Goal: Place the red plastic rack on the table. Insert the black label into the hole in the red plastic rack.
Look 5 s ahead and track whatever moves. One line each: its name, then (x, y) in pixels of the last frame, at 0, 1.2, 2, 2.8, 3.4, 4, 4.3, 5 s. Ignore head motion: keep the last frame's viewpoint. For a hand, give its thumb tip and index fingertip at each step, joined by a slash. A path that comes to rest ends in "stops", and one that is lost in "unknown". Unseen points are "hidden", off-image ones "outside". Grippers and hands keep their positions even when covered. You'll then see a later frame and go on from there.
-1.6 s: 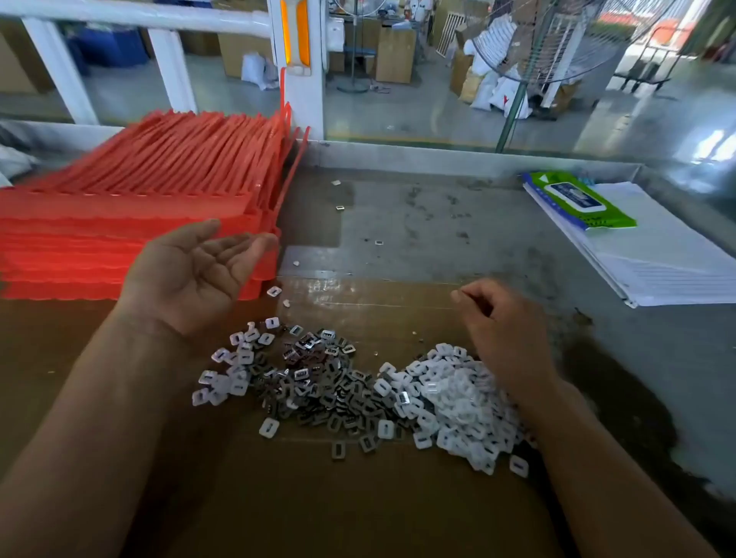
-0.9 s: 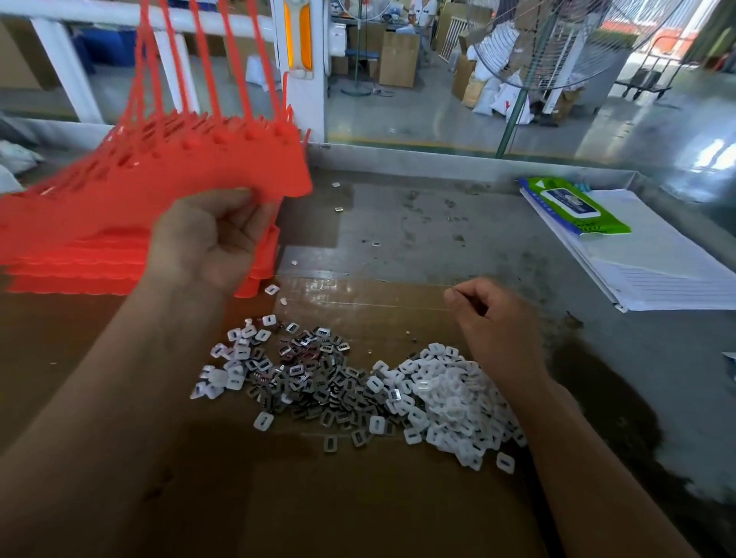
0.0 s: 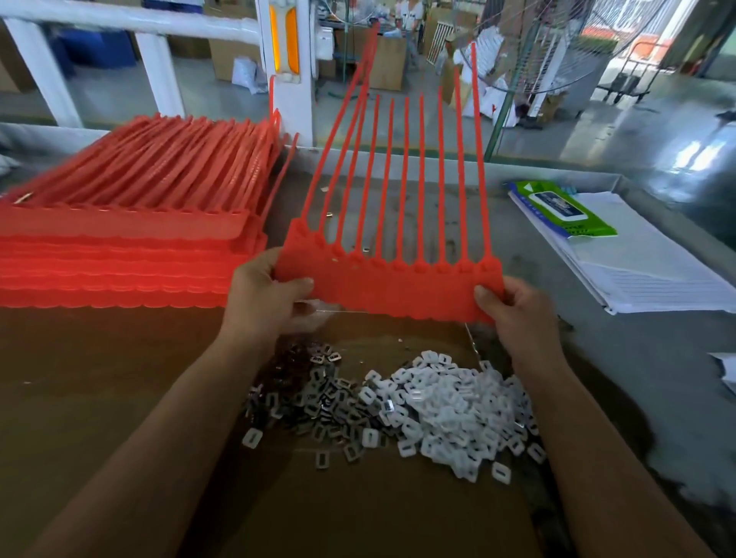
small black metal label: hidden hidden hidden hidden hidden hidden (368, 369) (400, 319)
left hand: (310, 281)/(313, 256) (308, 294)/(315, 290) (305, 297)/(319, 283) (308, 299)/(322, 285) stops
right hand: (471, 284)/(467, 273) (478, 303)/(497, 285) (352, 394)/(336, 369) (369, 356)/(356, 330) (353, 364)/(361, 342) (358, 362)/(356, 332) (358, 367)/(373, 364) (392, 325)/(391, 306)

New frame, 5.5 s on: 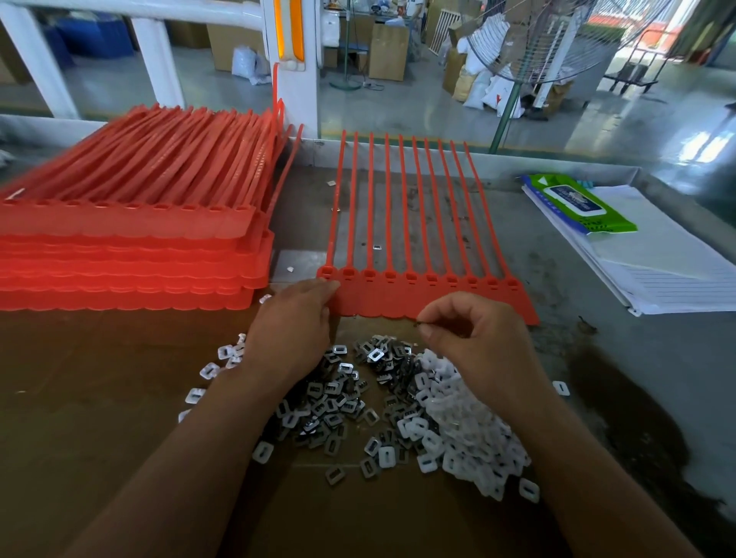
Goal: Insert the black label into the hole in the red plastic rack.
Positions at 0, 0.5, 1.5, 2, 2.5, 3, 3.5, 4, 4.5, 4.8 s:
small black metal label: (419, 323) (333, 263) (331, 273) stops
small black metal label: hidden hidden hidden hidden (351, 342) (355, 322) (361, 314) (350, 268) stops
left hand: (322, 303)/(336, 277) (325, 301)/(337, 291) (329, 304)/(342, 293) (328, 301)/(339, 292) (327, 301)/(337, 288) (326, 301)/(338, 287) (327, 298)/(339, 287) (331, 299)/(338, 294) stops
right hand: (414, 326)/(412, 323) (338, 254)/(327, 254) (333, 268)/(329, 263) (351, 306)/(347, 308) (344, 339)/(340, 335) (349, 314)/(351, 319) (361, 317)/(351, 311) (351, 266)/(344, 260) (358, 261)/(348, 261) (353, 262)/(351, 265)

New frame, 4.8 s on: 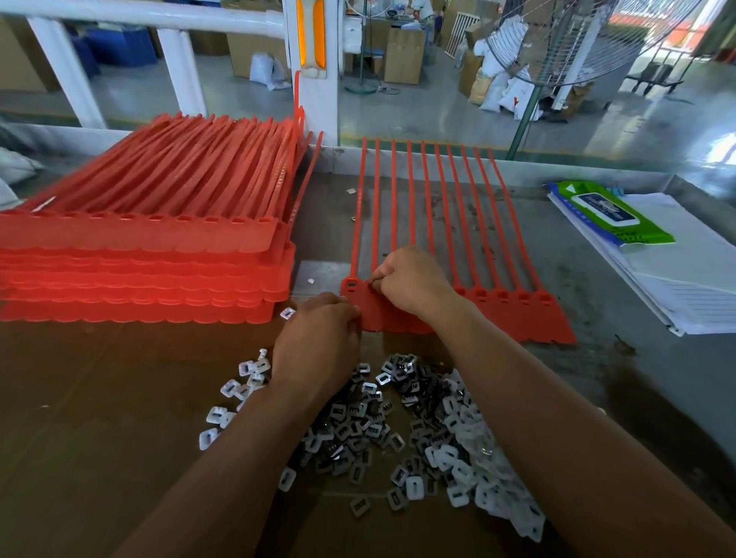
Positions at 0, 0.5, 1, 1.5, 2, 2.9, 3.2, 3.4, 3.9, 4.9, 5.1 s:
small black metal label: hidden hidden hidden (405, 364) (406, 355) (402, 280) (394, 282) stops
right hand: (375, 274)/(372, 276) (379, 272)/(378, 272) (378, 297)/(375, 298) (401, 370)/(383, 355) (403, 352)/(394, 354) (407, 275)/(394, 275) (395, 282)/(385, 274) (395, 282)/(385, 276) (415, 281)/(384, 273) (396, 347)/(379, 336) (396, 351)/(375, 345)

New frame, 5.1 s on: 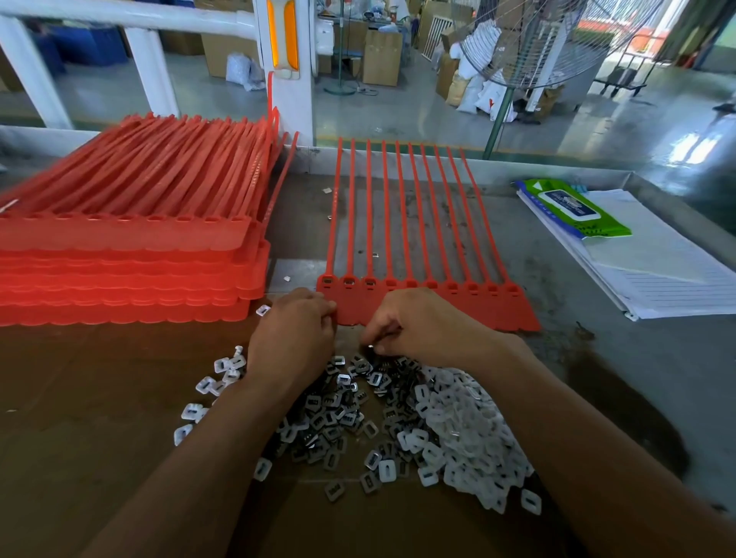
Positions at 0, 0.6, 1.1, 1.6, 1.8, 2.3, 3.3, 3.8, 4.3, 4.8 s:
small black metal label: (370, 346) (380, 325) (408, 284) (390, 280) stops
small black metal label: hidden hidden hidden hidden hidden hidden hidden (374, 356) (381, 344) (407, 289)
right hand: (370, 344)/(350, 339) (382, 317)/(375, 325) (409, 279)/(405, 281) (397, 273)/(388, 284) (399, 276)/(388, 284) (397, 277)/(389, 284) (377, 337)/(367, 330) (368, 351)/(369, 348) (383, 335)/(381, 340) (409, 293)/(396, 286)

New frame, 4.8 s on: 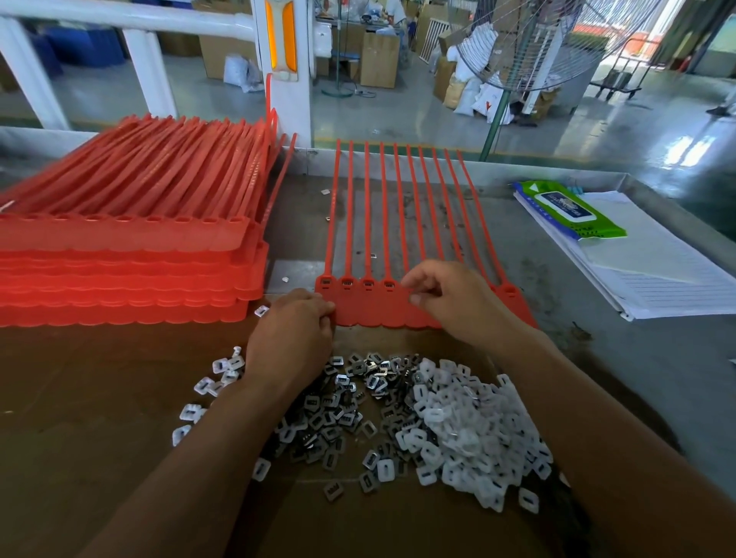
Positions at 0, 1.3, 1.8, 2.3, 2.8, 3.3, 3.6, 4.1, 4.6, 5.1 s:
small black metal label: hidden hidden hidden hidden (395, 357) (396, 357) (394, 355) (414, 312) (431, 281) (428, 284)
right hand: (408, 293)/(395, 286) (413, 276)/(404, 275) (412, 283)/(404, 278) (393, 356)/(380, 349) (389, 354)/(391, 355) (391, 367)/(381, 353) (388, 356)/(387, 358) (407, 311)/(411, 317) (432, 272)/(423, 272) (432, 278)/(424, 278)

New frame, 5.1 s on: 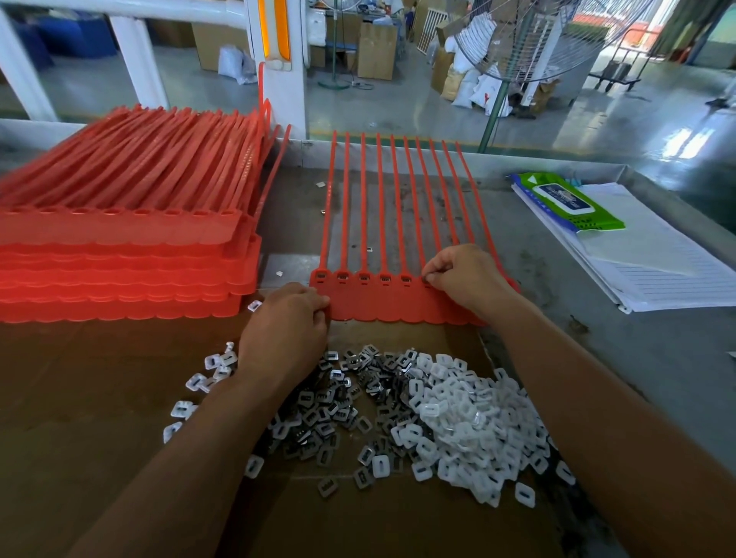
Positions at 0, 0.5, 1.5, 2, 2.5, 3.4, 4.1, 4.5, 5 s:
small black metal label: hidden hidden hidden (402, 340) (410, 313) (446, 276) stops
right hand: (428, 271)/(420, 271) (428, 271)/(422, 269) (392, 352)/(381, 344) (393, 336)/(400, 339) (399, 310)/(408, 320) (448, 269)/(441, 268) (444, 281)/(440, 271) (447, 278)/(440, 271) (450, 275)/(445, 270)

